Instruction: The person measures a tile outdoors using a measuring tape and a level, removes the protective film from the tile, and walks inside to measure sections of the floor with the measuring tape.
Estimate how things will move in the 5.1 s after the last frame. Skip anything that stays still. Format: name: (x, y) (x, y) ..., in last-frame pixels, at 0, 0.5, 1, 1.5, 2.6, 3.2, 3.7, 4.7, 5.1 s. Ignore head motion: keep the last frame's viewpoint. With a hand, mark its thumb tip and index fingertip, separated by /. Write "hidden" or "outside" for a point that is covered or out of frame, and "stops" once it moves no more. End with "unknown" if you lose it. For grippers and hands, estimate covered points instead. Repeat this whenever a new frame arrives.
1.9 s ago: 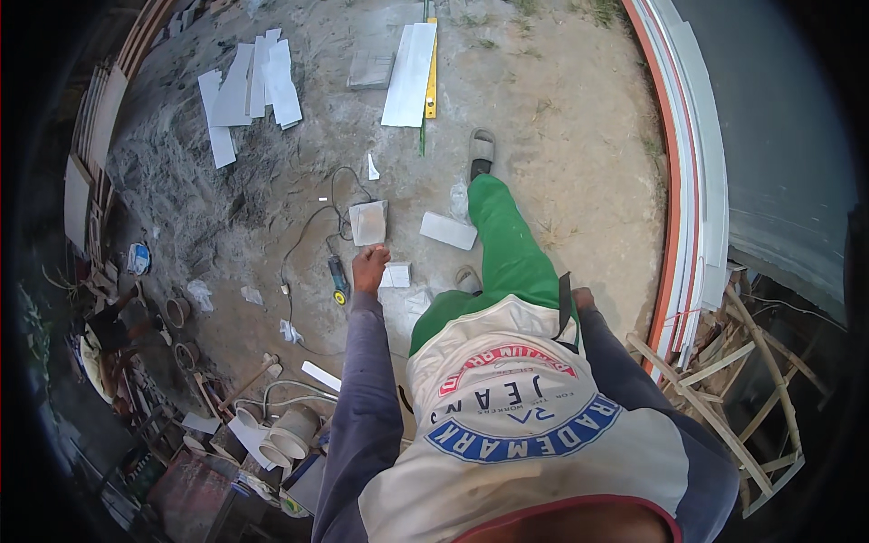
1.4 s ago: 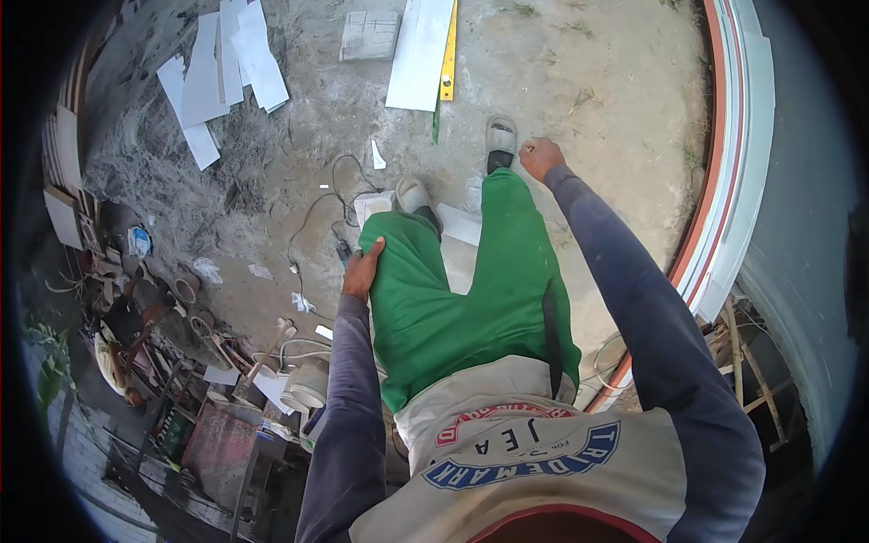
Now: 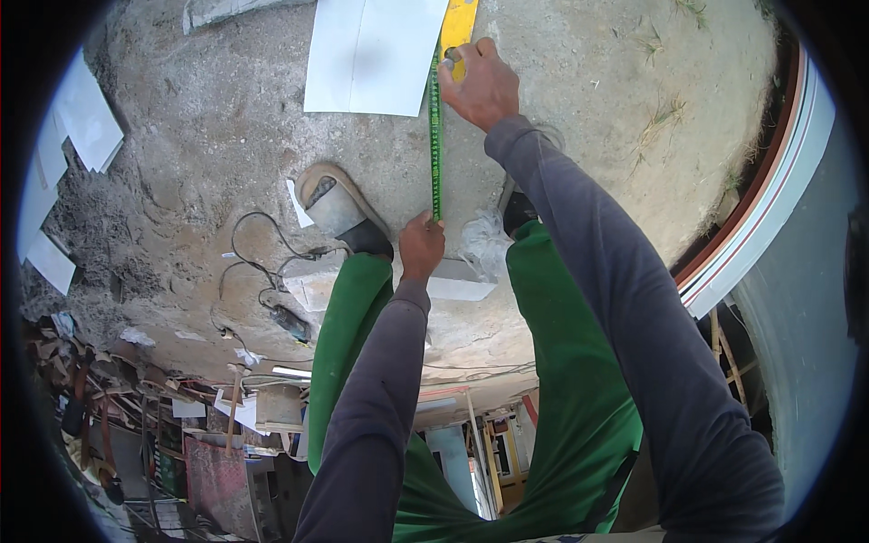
green measuring tape: (434, 102) (440, 119) (434, 129) (476, 136) (793, 466) hidden outside (528, 489) (500, 475)
yellow spirit level: (460, 20) (462, 32) (454, 38) (576, 52) hidden (756, 497) (705, 455) outside (485, 532)
left hand: (440, 222)/(435, 221) (446, 246)/(442, 247) (438, 253)/(436, 255) (475, 323)/(469, 329) (578, 525)/(586, 516) outside (570, 539)/(573, 531) (587, 491)/(587, 487) (593, 483)/(593, 478)
right hand: (450, 70)/(461, 56) (466, 68)/(473, 70) (459, 65)/(471, 72) (567, 119)/(572, 127) (786, 341)/(749, 337) (728, 390)/(716, 385) (714, 389)/(713, 378) (538, 513)/(530, 501) (486, 514)/(481, 505)

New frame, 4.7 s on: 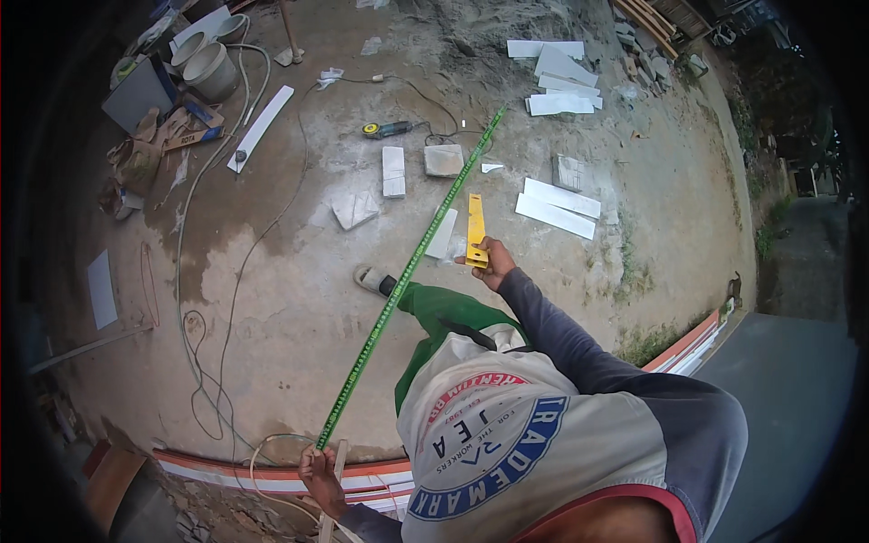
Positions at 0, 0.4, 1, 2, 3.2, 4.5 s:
green measuring tape: (407, 271) (300, 278) (197, 402) (101, 421) (61, 409) (48, 340)
yellow spirit level: (477, 229) (292, 215) (192, 386) (112, 427) (80, 407) (98, 382)
left hand: (313, 452)/(317, 448) (311, 465)/(316, 460) (272, 486)/(273, 481) (130, 451)/(132, 449) (80, 433)/(82, 432) (56, 374)/(59, 378)
right hand: (482, 245)/(473, 242) (314, 229)/(309, 230) (193, 385)/(199, 387) (113, 432)/(118, 428) (85, 417)/(87, 416) (97, 394)/(103, 398)

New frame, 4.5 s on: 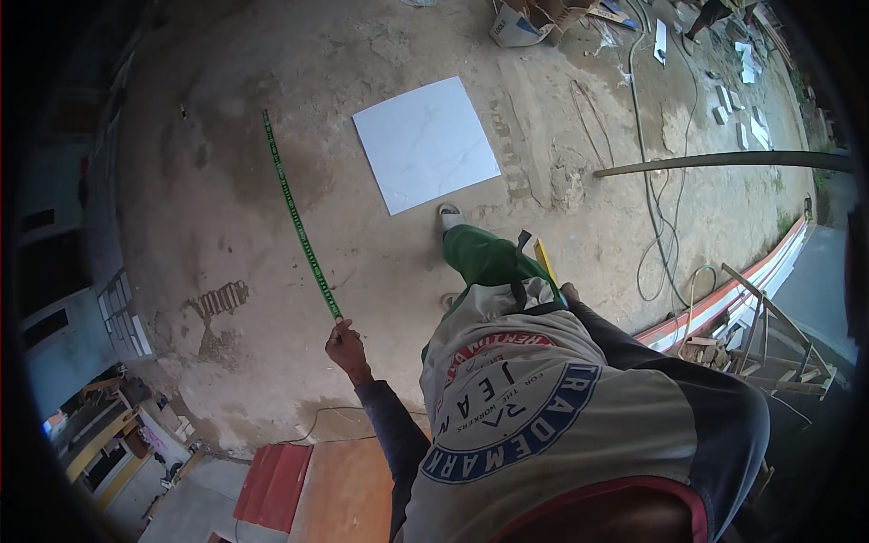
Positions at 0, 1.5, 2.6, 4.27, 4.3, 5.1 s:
green measuring tape: (295, 214) (318, 79) (355, 73) (358, 96) (357, 96) (372, 108)
yellow spirit level: (546, 265) (344, 267) (293, 246) (430, 208) (431, 207) (439, 241)
left hand: (338, 317)/(352, 322) (248, 126)/(246, 137) (288, 62)/(279, 67) (321, 120)/(311, 125) (323, 119)/(313, 123) (357, 120)/(353, 118)
right hand: (546, 291)/(560, 293) (311, 285)/(314, 289) (255, 248)/(258, 253) (393, 216)/(396, 226) (396, 214)/(399, 224) (405, 237)/(401, 246)

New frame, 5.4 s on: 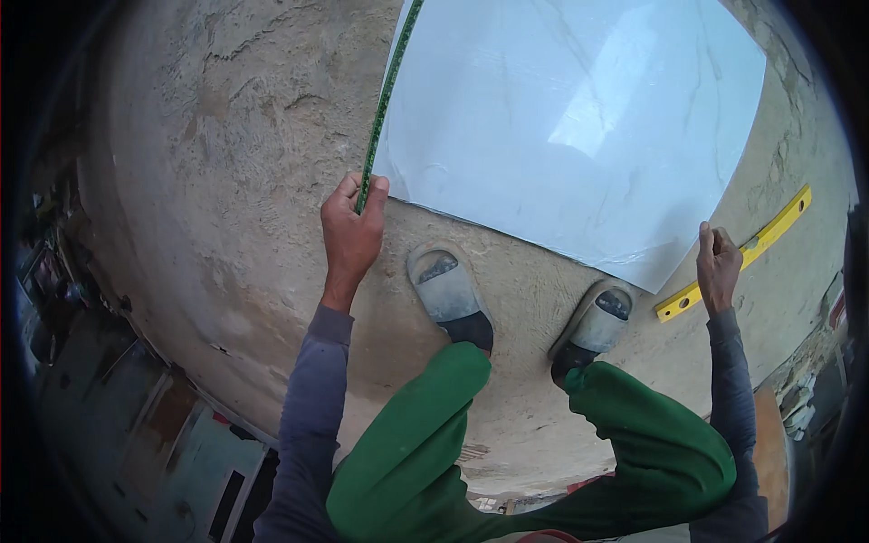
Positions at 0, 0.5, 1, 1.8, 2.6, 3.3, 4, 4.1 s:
green measuring tape: (384, 98) (286, 84) (265, 62) outside (281, 7) outside outside outside
clear plastic protective film: (570, 122) (572, 94) (589, 106) (665, 132) (660, 124) (717, 185) (723, 199) (723, 203)
left hand: (380, 178)/(379, 185) (322, 172)/(325, 179) (307, 118)/(319, 127) (436, 30)/(433, 47) (315, 139)/(318, 148) (430, 61)/(426, 74) (370, 87)/(369, 98) (372, 84)/(372, 96)
right hand: (706, 226)/(705, 244) (404, 184)/(414, 154) (540, 125)/(549, 119) (758, 275)/(760, 279) (671, 10)/(668, 9) (786, 250)/(788, 253) (716, 268)/(731, 243) (718, 281)/(729, 261)

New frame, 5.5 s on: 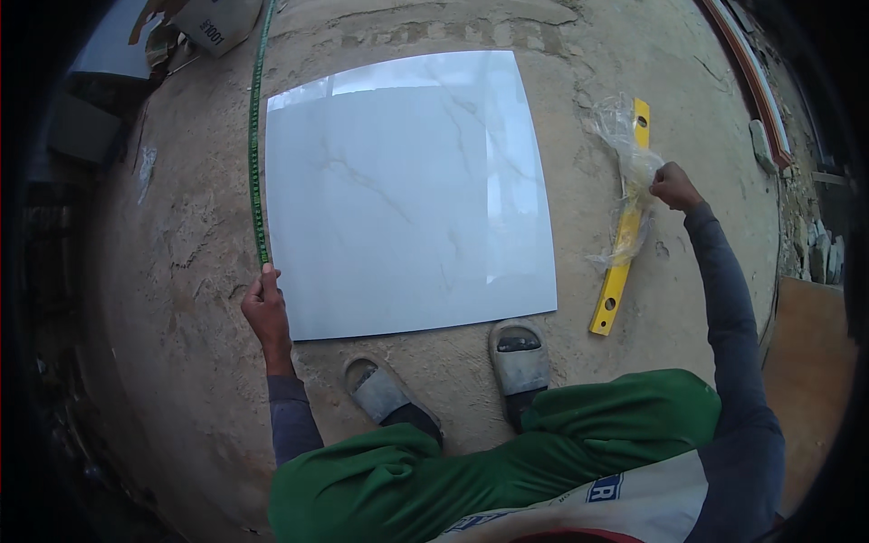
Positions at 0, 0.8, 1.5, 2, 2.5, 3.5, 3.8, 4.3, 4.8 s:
green measuring tape: (254, 149) (343, 108) (306, 156) (344, 184) (344, 226) (286, 215) (286, 228) (294, 240) (286, 247)
clear plastic protective film: (625, 170) (601, 266) (571, 216) (518, 200) (382, 291) (297, 446) stops
left hand: (270, 265)/(283, 274) (321, 236)/(329, 253) (318, 286)/(331, 298) (357, 265)/(348, 286) (362, 304)/(349, 314) (306, 368)/(317, 382) (315, 381)/(326, 395) (323, 391)/(333, 400) (283, 338)/(282, 340)
right hand: (655, 190)/(660, 191) (591, 291)/(600, 292) (556, 203)/(578, 176) (521, 226)/(518, 225) (452, 204)/(449, 205) (490, 213)/(496, 225) (503, 226)/(508, 234) (476, 223)/(484, 228) (471, 199)/(474, 204)

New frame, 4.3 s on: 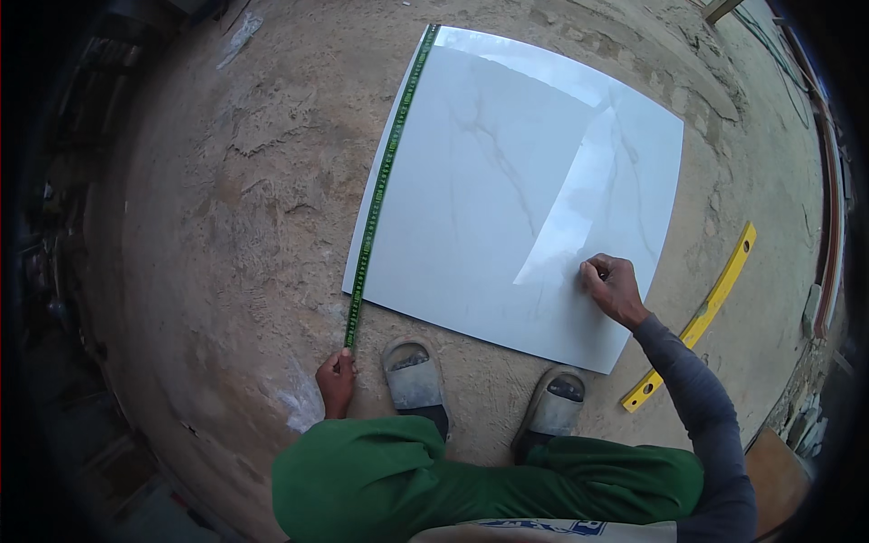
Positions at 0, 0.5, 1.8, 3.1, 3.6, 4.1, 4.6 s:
green measuring tape: (382, 183) (377, 191) (402, 121) hidden hidden hidden hidden
left hand: (347, 352)/(353, 364) (333, 287)/(330, 287) (392, 140)/(387, 141) unknown
right hand: (588, 266)/(588, 272) (599, 244)/(595, 248) (602, 267)/(603, 267) unknown

